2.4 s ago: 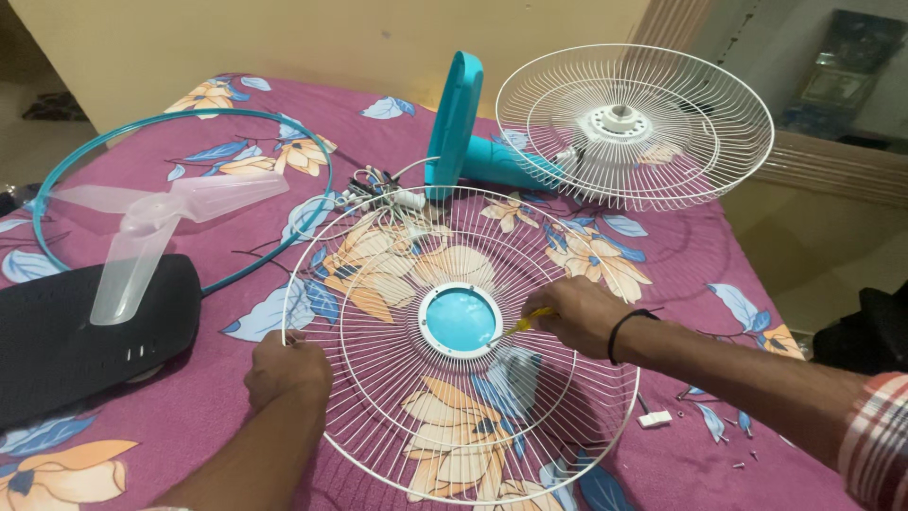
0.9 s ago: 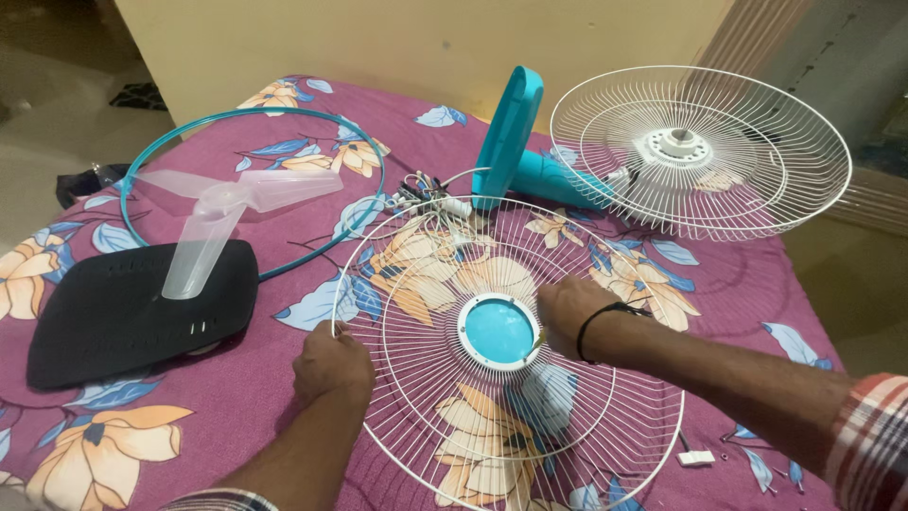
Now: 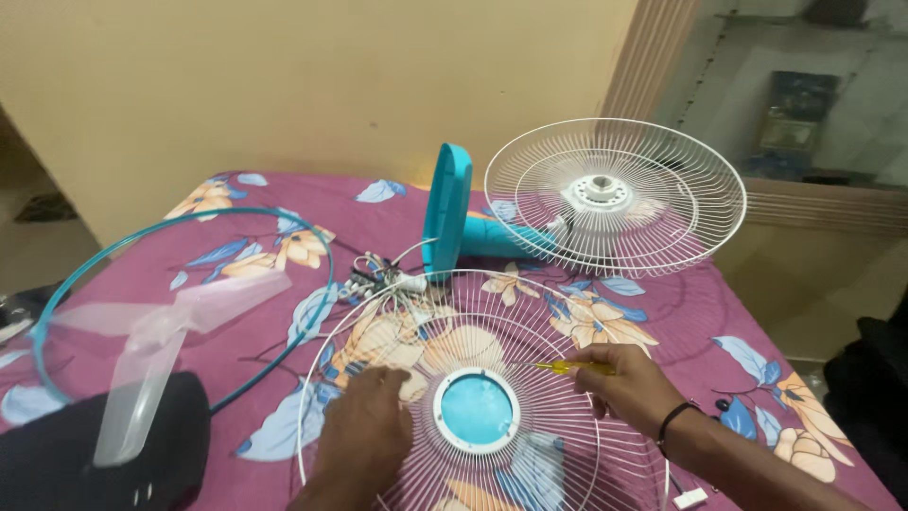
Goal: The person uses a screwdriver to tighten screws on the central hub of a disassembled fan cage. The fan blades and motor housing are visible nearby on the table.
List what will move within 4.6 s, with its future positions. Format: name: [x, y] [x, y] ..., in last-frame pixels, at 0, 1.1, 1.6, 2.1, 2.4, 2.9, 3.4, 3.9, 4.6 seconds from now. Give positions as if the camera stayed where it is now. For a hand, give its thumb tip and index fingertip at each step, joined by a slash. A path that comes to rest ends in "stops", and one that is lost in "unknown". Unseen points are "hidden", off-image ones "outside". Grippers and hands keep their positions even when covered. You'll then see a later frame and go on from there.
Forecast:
yellow-handled screwdriver: [566, 368] [485, 402] [470, 399] [470, 405] [462, 403] [452, 399] [468, 400] stops
left hand: [400, 416]/[398, 379] [314, 407]/[323, 336] [310, 441]/[297, 427] [313, 441]/[298, 424] [318, 436]/[299, 398] [316, 412]/[307, 384] [313, 419]/[307, 389] [373, 414]/[387, 357] [395, 475]/[424, 436]
right hand: [571, 374]/[561, 369] [492, 407]/[490, 390] [483, 408]/[474, 389] [484, 410]/[469, 392] [476, 398]/[466, 394] [461, 393]/[467, 395] [478, 402]/[484, 402] [472, 391]/[476, 403] [474, 403]/[476, 393]

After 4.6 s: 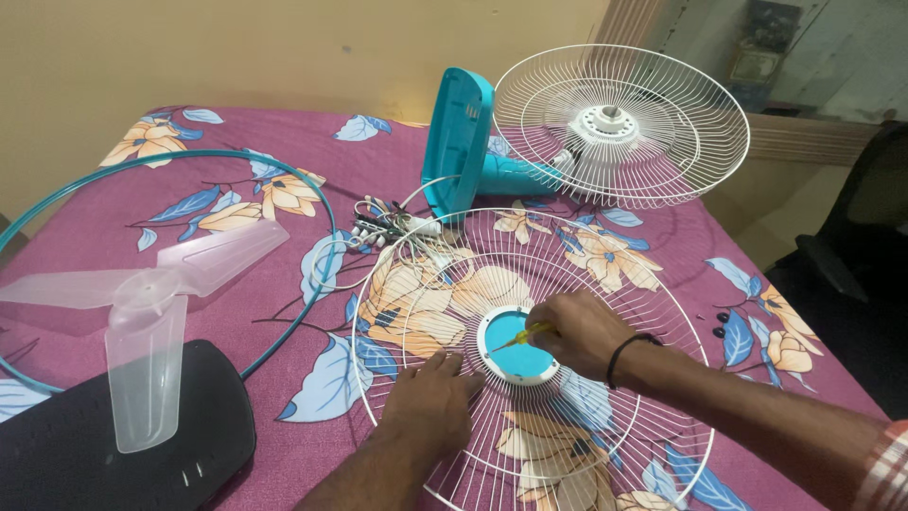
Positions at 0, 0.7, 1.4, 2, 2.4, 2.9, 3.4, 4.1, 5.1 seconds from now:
right hand: [534, 340]/[530, 331] [531, 345]/[530, 339] [517, 347]/[538, 348] [513, 330]/[522, 334] [521, 338]/[527, 341] [515, 343]/[518, 338] [532, 343]/[530, 336] [531, 350]/[524, 342] [512, 341]/[527, 362]

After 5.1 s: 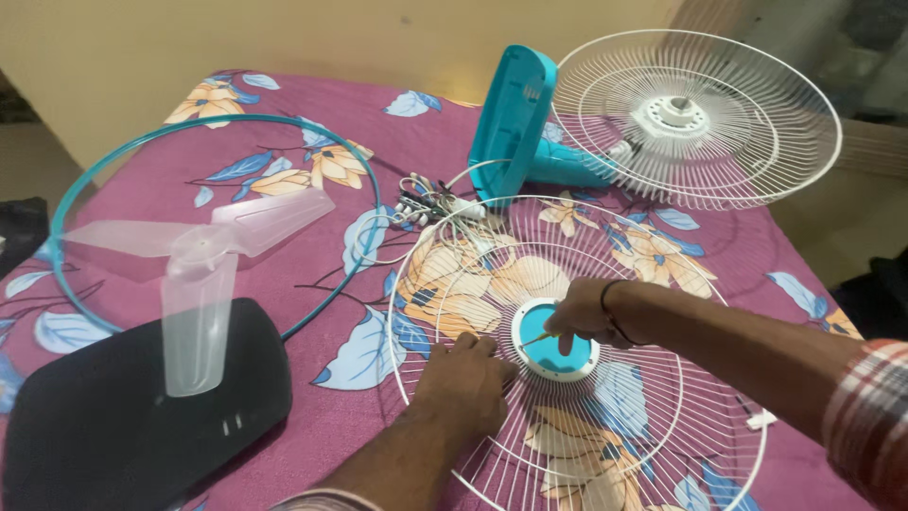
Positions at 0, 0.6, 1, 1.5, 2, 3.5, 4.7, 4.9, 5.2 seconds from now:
left hand: [495, 397]/[506, 378] [494, 385]/[507, 380] [492, 390]/[508, 375] [493, 389]/[509, 379] [491, 387]/[509, 376] [495, 387]/[505, 379] [493, 406]/[510, 352] stops
right hand: [548, 329]/[561, 351] [551, 331]/[554, 330] [549, 348]/[552, 343] [548, 349]/[549, 351] [544, 348]/[556, 363] [548, 354]/[547, 366] [575, 350]/[567, 340] [565, 335]/[561, 340] [566, 323]/[550, 320]

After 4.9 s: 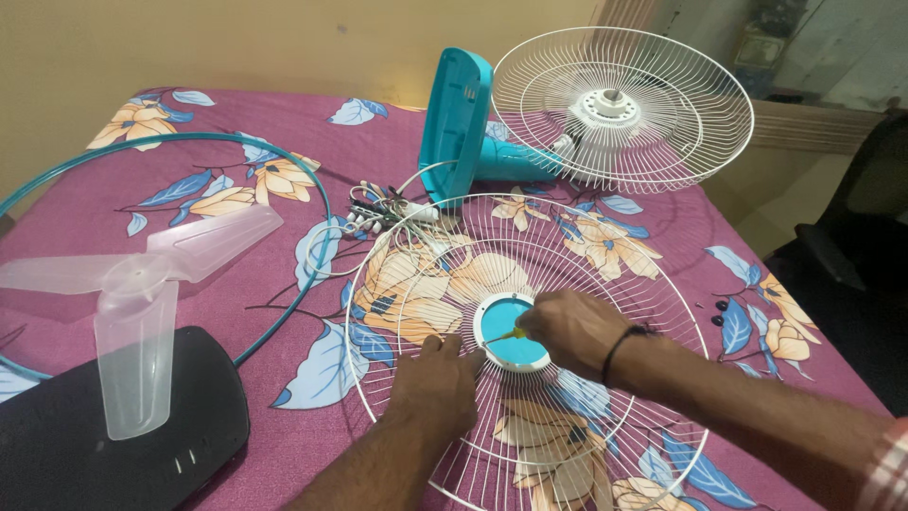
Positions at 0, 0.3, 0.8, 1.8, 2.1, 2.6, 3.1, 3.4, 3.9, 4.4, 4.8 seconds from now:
yellow-handled screwdriver: [518, 332] [504, 321] [502, 326] [519, 325] [511, 324] [511, 328] [510, 328] [510, 332] [524, 346] [588, 315] [597, 312]
left hand: [462, 404]/[475, 353] [470, 402]/[476, 356] [465, 388]/[474, 361] [460, 385]/[473, 355] [460, 393]/[473, 355] [462, 394]/[473, 358] [462, 392]/[473, 358] [462, 396]/[473, 358] [464, 392]/[476, 340] [469, 377]/[478, 337] [473, 360]/[473, 320]
right hand: [527, 330]/[524, 335] [527, 317]/[511, 316] [503, 313]/[518, 298] [524, 330]/[524, 324] [522, 322]/[511, 323] [527, 329]/[530, 330] [511, 330]/[530, 329] [511, 336]/[532, 339] [532, 351]/[534, 371] [599, 336]/[581, 317] [618, 323]/[604, 312]

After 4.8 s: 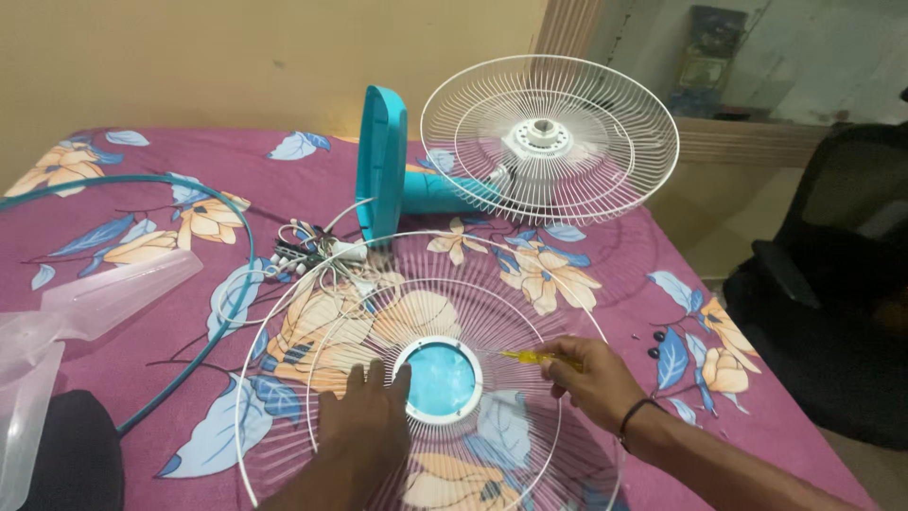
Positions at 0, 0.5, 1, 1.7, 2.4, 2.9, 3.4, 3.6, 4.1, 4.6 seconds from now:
yellow-handled screwdriver: [526, 356] [551, 384] [542, 389] [531, 357] [527, 356] [505, 347] [510, 344] [519, 348] [529, 338] [520, 351]
left hand: [393, 414]/[398, 369] [489, 437]/[448, 385] [463, 442]/[466, 396] [485, 441]/[477, 379] [480, 433]/[485, 386] [473, 442]/[489, 389] stops
right hand: [547, 369]/[535, 356] [569, 394]/[560, 376] [556, 395]/[552, 378] [554, 363]/[533, 347] [549, 361]/[530, 353] [523, 334]/[509, 338] [511, 326]/[529, 347] [529, 332]/[539, 356] [547, 344]/[524, 327] [537, 352]/[521, 339]

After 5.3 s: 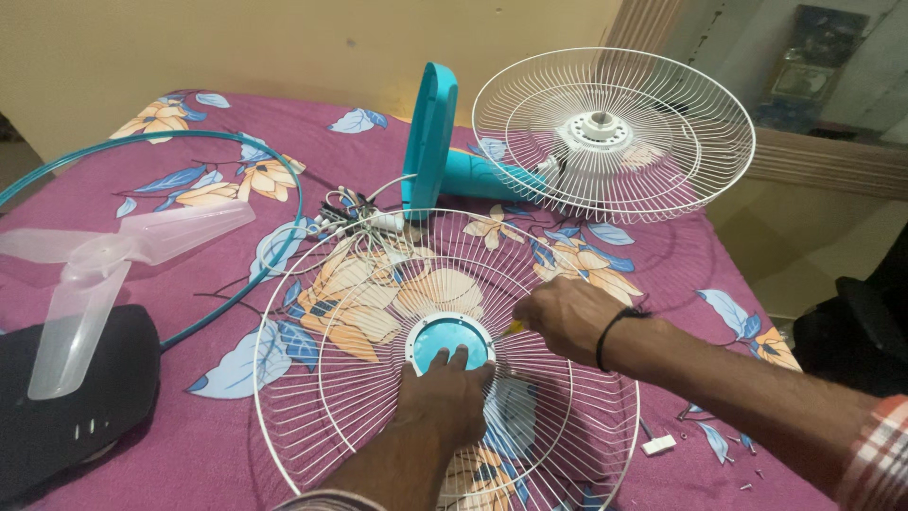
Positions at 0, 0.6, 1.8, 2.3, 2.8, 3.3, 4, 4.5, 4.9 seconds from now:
right hand: [531, 319]/[524, 321] [505, 309]/[524, 320] [541, 336]/[533, 320] [542, 331]/[534, 324] [517, 317]/[523, 319] [531, 305]/[538, 333] [538, 327]/[536, 320] [541, 331]/[538, 326] [540, 332]/[532, 322]

